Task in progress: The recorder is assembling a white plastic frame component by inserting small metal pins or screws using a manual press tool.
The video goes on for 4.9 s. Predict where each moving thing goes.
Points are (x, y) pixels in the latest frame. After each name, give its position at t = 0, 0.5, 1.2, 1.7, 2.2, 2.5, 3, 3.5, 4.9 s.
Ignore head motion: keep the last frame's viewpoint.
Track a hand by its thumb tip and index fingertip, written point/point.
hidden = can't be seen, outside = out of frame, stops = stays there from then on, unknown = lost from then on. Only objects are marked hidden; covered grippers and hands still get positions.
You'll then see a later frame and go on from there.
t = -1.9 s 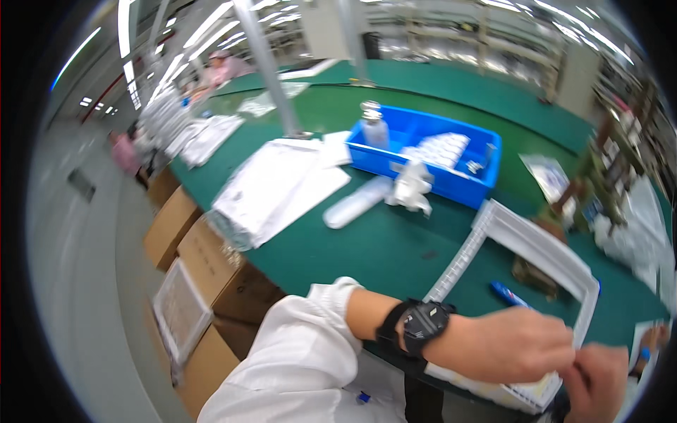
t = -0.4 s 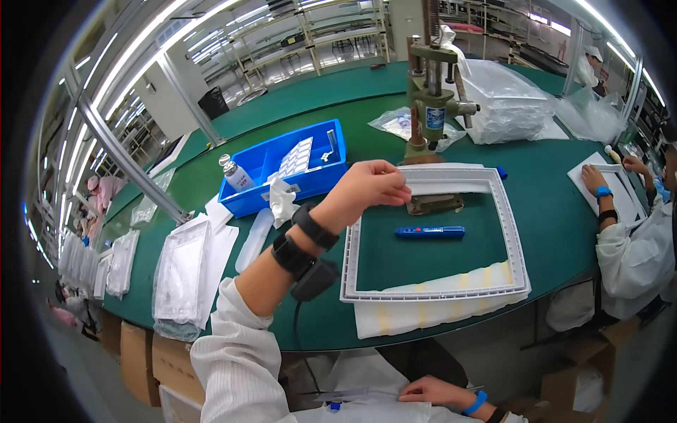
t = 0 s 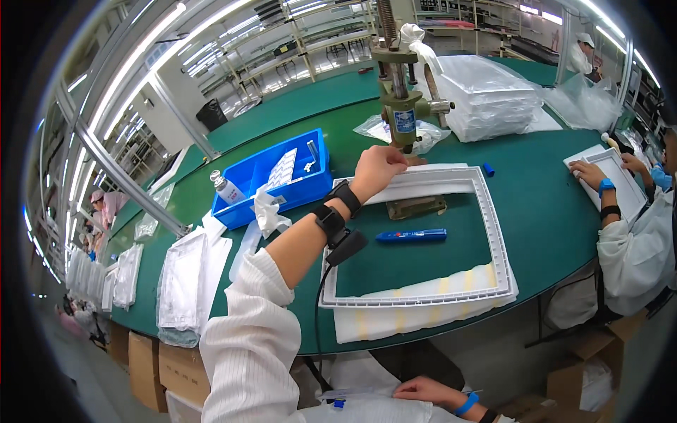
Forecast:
blue pen-shaped tester: (411, 235) (411, 235) (411, 235) (402, 207) (406, 212) (406, 205) (393, 255) (398, 255) (398, 255)
left hand: (403, 166)/(401, 163) (407, 173)/(407, 169) (397, 233)/(398, 214) (403, 186)/(411, 189) (410, 191)/(417, 196) (408, 184)/(416, 189) (410, 249)/(409, 231) (421, 368)/(439, 359) outside
right hand: (397, 397)/(394, 397) (398, 395)/(395, 396) (396, 393)/(394, 398) (394, 393)/(393, 399) (395, 392)/(392, 398) (395, 392)/(392, 398) (399, 388)/(396, 394) (435, 365)/(427, 369) outside

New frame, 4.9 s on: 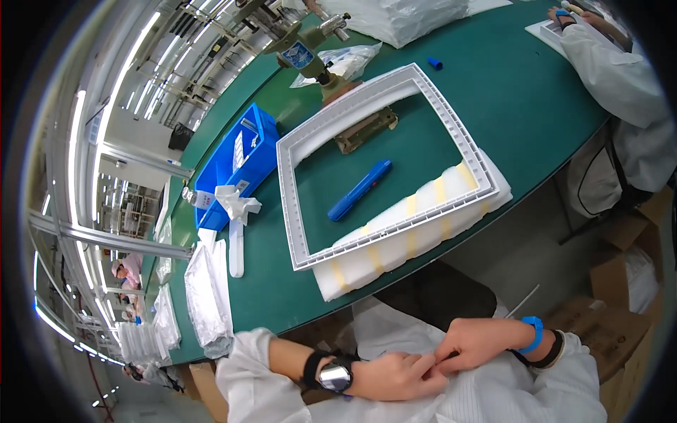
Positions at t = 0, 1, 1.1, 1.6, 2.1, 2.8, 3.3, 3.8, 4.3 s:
thin white stick: hidden hidden hidden hidden hidden hidden (498, 100) (454, 133) (418, 118)
left hand: (423, 375)/(428, 375) (415, 166)/(412, 161) (429, 127)/(425, 125) (442, 108)/(441, 109) (441, 118)/(448, 111) (369, 118)/(376, 118) (274, 204)/(278, 198) (336, 271)/(316, 241) (346, 272)/(340, 246)
right hand: (441, 371)/(441, 371) (429, 393)/(431, 394) (430, 392)/(430, 394) (436, 383)/(435, 387) (435, 379)/(434, 384) (480, 319)/(473, 318) (629, 105)/(614, 78) (557, 152)/(546, 147) (464, 275)/(455, 264)

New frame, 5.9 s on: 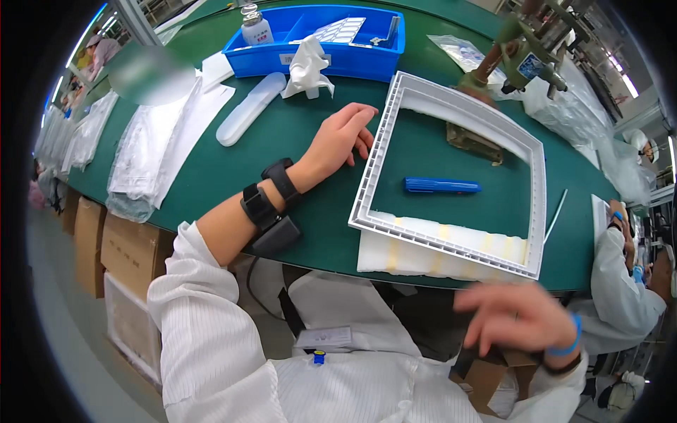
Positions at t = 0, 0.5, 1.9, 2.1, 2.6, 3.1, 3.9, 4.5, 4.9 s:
blue pen-shaped tester: (441, 185) (467, 175) (427, 146) (428, 146) (486, 148) (488, 154) (491, 225) (507, 205) (509, 205)
left hand: (368, 110)/(377, 112) (381, 128)/(389, 124) (383, 132)/(390, 124) (385, 133)/(391, 124) (387, 132)/(390, 117) (390, 137)/(392, 116) (388, 134)/(390, 115) (381, 133)/(384, 114) (377, 134)/(382, 115)
right hand: (476, 320)/(455, 293) (460, 187)/(465, 182) (428, 155)/(428, 153) (429, 155)/(430, 155) (494, 125)/(480, 137) (491, 132)/(480, 143) (505, 230)/(491, 227) (529, 194)/(515, 196) (531, 204)/(517, 201)

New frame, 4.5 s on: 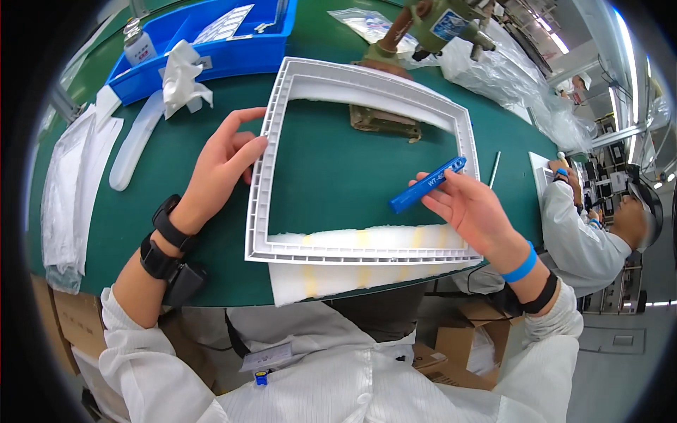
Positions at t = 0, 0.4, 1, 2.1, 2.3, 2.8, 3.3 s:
blue pen-shaped tester: (427, 185) (430, 184) (407, 191) (387, 180) stops
left hand: (263, 140)/(267, 115) (260, 141)/(265, 116) (265, 143)/(268, 114) (275, 112)/(273, 85) (272, 112)/(270, 85) (267, 105)/(272, 85) (159, 92)/(166, 74)
right hand: (451, 168)/(436, 172) (456, 177)/(439, 177) (433, 168)/(415, 178) (465, 177)/(469, 151) (469, 168)/(469, 147) (485, 182)/(484, 177) (487, 188)/(482, 180)

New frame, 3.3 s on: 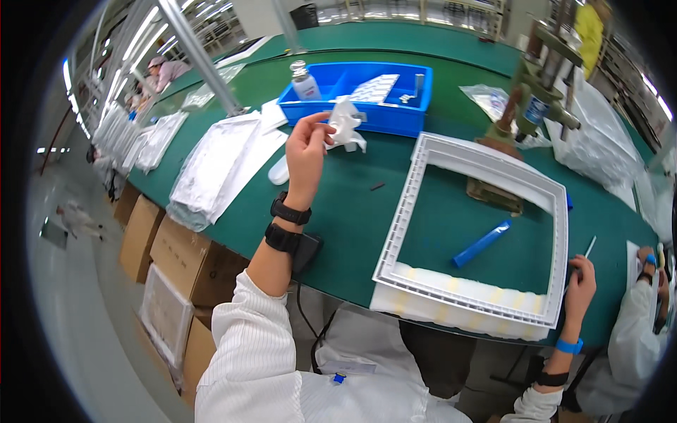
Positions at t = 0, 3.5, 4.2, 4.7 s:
left hand: (325, 129)/(331, 117) (383, 180)/(387, 177) (366, 180)/(369, 176) (370, 181)/(375, 177)
right hand: (577, 272)/(574, 263) (573, 265)/(576, 256) (574, 269)/(575, 261) (591, 264)/(591, 257)

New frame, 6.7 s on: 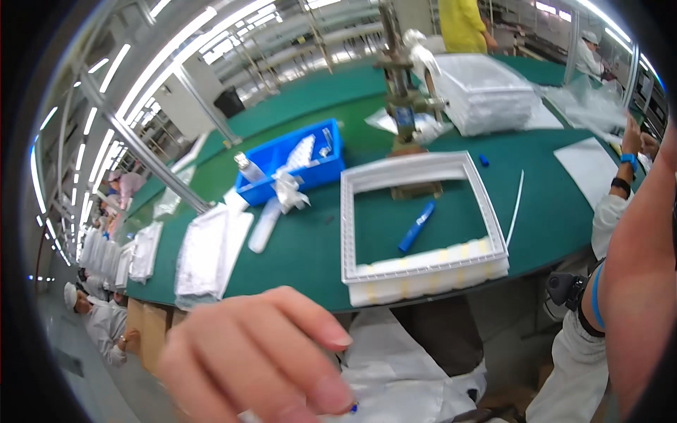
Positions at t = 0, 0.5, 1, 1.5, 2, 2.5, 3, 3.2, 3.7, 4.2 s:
right hand: (635, 309)/(675, 211) (619, 312)/(651, 260) (617, 254)/(629, 217) (413, 271)/(402, 255) (417, 318)/(398, 313) (473, 235)/(460, 228) (485, 131)/(475, 127) (478, 94)/(468, 87) (411, 41)/(420, 36) (406, 42)/(414, 35)

